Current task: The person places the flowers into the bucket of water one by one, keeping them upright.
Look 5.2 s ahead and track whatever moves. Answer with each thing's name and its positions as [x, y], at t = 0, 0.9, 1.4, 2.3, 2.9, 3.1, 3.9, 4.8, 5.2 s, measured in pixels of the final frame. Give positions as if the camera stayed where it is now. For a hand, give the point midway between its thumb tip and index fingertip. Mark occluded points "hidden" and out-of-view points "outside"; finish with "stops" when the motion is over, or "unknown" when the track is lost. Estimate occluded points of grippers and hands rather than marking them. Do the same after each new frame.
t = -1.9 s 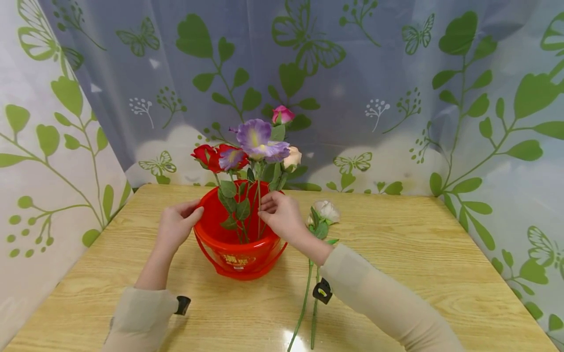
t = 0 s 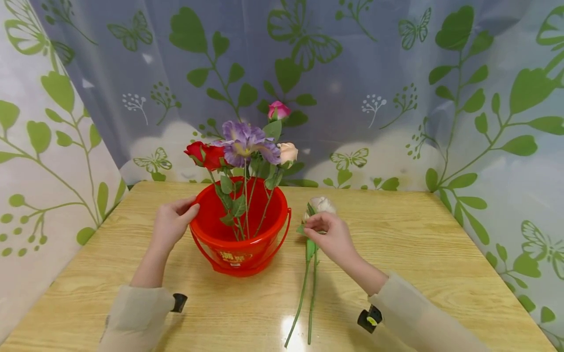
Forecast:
white rose with leafy stem: [316, 252] [316, 252] [316, 252] [316, 244] [318, 244] [320, 242] [325, 215] [324, 134] [318, 132]
right hand: [304, 225] [314, 250] [315, 254] [315, 258] [317, 251] [318, 247] [321, 228] [310, 160] [306, 148]

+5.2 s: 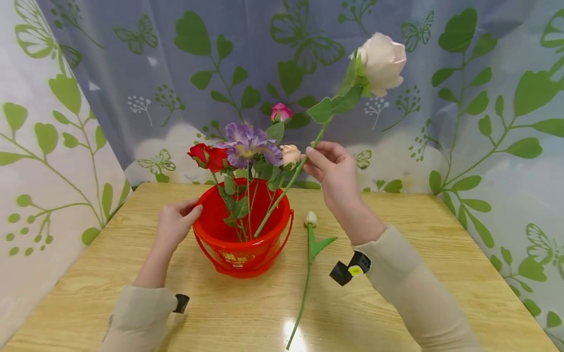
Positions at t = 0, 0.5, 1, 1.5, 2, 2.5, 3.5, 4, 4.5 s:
white rose with leafy stem: [321, 134] [310, 148] [282, 173] [278, 176] [273, 180] stops
right hand: [308, 150] [297, 167] [279, 192] [276, 194] [273, 197] [275, 201] [301, 231] [305, 243] [309, 251]

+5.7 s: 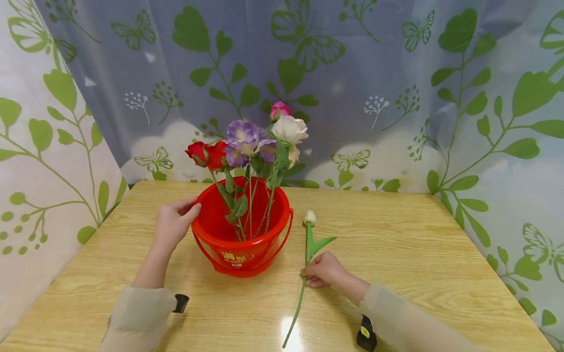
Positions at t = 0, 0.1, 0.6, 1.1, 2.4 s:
white tulip: [306, 267] [306, 267] [309, 263] [315, 251] [320, 160]
right hand: [302, 269] [302, 268] [305, 262] [312, 249] [308, 170]

